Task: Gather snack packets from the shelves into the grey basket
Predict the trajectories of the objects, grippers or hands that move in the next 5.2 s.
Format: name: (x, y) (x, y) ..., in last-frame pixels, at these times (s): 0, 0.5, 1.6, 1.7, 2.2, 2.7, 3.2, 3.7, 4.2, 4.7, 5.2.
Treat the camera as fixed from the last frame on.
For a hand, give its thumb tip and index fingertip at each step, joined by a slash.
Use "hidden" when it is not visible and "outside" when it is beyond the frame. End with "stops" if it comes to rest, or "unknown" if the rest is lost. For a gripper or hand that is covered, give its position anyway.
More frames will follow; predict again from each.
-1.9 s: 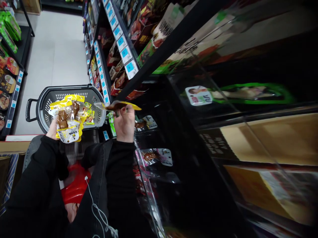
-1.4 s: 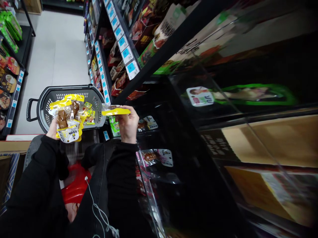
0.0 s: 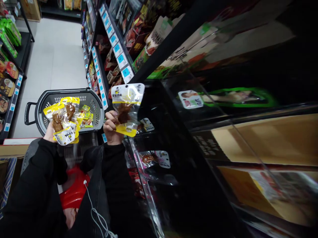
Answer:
yellow snack packet: (126, 110) (86, 118) hidden hidden hidden hidden hidden hidden hidden hidden hidden
yellow snack packet: hidden hidden (71, 118) (82, 115) (113, 113) (123, 118) (114, 112) (89, 123) (89, 123) (118, 115) (87, 115)
left hand: (60, 116)/(67, 113) (54, 115)/(59, 112) (64, 117)/(68, 115) (64, 117)/(66, 115) (59, 115)/(62, 112) stops
right hand: (118, 115)/(116, 117) (96, 116)/(95, 112) (67, 128)/(74, 124) (74, 125)/(82, 123) (111, 116)/(106, 115) (111, 113)/(108, 125) (107, 110)/(105, 121) (94, 117)/(94, 119) (102, 119)/(98, 125) (111, 113)/(108, 113) (97, 116)/(93, 112)

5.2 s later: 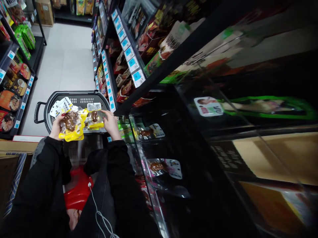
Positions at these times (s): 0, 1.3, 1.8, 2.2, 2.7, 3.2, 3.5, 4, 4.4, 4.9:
yellow snack packet: hidden (91, 116) (128, 118) (130, 117) (107, 115) (121, 116) (129, 117) (97, 115) hidden hidden
left hand: (66, 115)/(68, 112) (74, 120)/(77, 117) (72, 119)/(74, 116) (71, 119)/(74, 116) (70, 117)/(73, 114) (70, 118)/(72, 115) (69, 118)/(71, 116) (69, 118)/(71, 115) (76, 121)/(78, 118) (74, 116)/(80, 116)
right hand: (105, 118)/(101, 114) (96, 114)/(99, 118) (116, 114)/(115, 118) (117, 114)/(117, 120) (114, 112)/(114, 116) (118, 112)/(116, 118) (118, 114)/(119, 118) (103, 111)/(105, 114) (84, 116)/(87, 114) (81, 119)/(85, 118)

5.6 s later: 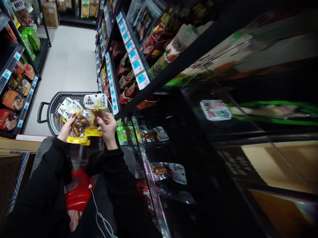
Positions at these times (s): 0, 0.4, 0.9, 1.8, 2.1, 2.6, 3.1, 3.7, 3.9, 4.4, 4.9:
bunch of yellow snack packets: (76, 122) (74, 121) (74, 121) (75, 123) (74, 122) (74, 122) (73, 122) (71, 119) (71, 120) (71, 119) (68, 114)
yellow snack packet: (96, 114) (122, 118) (113, 118) hidden hidden hidden hidden hidden hidden hidden hidden
yellow snack packet: hidden hidden hidden (83, 120) (98, 110) (124, 117) (105, 129) hidden hidden hidden hidden
yellow snack packet: hidden hidden hidden hidden hidden hidden hidden (80, 125) (80, 124) (88, 118) (107, 121)
right hand: (97, 117)/(99, 114) (117, 120)/(112, 120) (118, 113)/(114, 118) (89, 119)/(90, 123) (104, 115)/(103, 118) (108, 116)/(111, 126) (109, 124)/(109, 128) (80, 125)/(84, 126) (78, 126)/(83, 124) (91, 119)/(94, 120) (107, 117)/(106, 116)

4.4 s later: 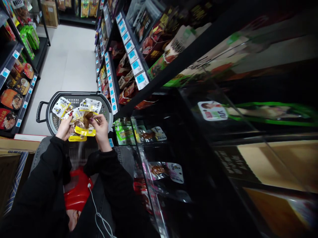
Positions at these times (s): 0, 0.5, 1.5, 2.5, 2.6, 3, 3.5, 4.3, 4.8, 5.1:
bunch of yellow snack packets: (70, 119) (67, 113) (66, 113) (67, 111) (68, 111) (69, 111) (71, 112) (79, 120) stops
yellow snack packet: (88, 118) (106, 120) (93, 115) hidden hidden hidden hidden hidden hidden hidden
yellow snack packet: hidden (77, 125) (77, 125) (100, 117) (106, 122) (121, 122) (100, 117) hidden hidden hidden
yellow snack packet: hidden hidden hidden hidden hidden hidden hidden (99, 114) (127, 120) (107, 117)
left hand: (73, 113)/(77, 111) (74, 115)/(77, 113) (73, 114)/(77, 113) (73, 113)/(77, 110) (74, 113)/(78, 111) (74, 114)/(78, 112) (77, 116)/(80, 113) (84, 123)/(88, 123) (81, 122)/(85, 122) (80, 121)/(84, 121)
right hand: (90, 119)/(93, 119) (107, 117)/(106, 116) (104, 116)/(105, 113) (106, 114)/(104, 117) (108, 114)/(106, 119) (114, 113)/(109, 122) (108, 117)/(107, 116) (106, 113)/(106, 115) (116, 113)/(111, 118) (113, 113)/(109, 115)

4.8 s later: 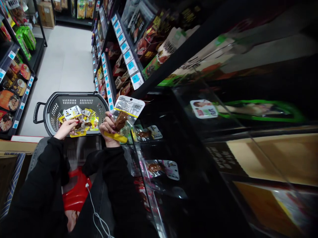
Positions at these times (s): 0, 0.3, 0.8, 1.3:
bunch of yellow snack packets: (75, 120) (74, 119) (75, 119) (84, 121)
yellow snack packet: (123, 119) (104, 117) (92, 111) hidden
left hand: (79, 122)/(82, 122) (78, 121)/(81, 121) (78, 121)/(81, 121) (82, 125)/(88, 125)
right hand: (113, 113)/(107, 117) (110, 113)/(106, 115) (103, 114)/(101, 112) (89, 115)/(89, 118)

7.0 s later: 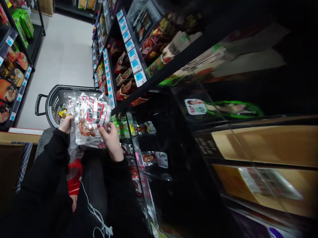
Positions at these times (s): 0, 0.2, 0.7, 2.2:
clear and red snack packet: (92, 120) (92, 120) (122, 126) (134, 128)
right hand: (97, 126)/(103, 124) (99, 124)/(103, 125) (110, 127)/(106, 131) (118, 128)/(118, 130)

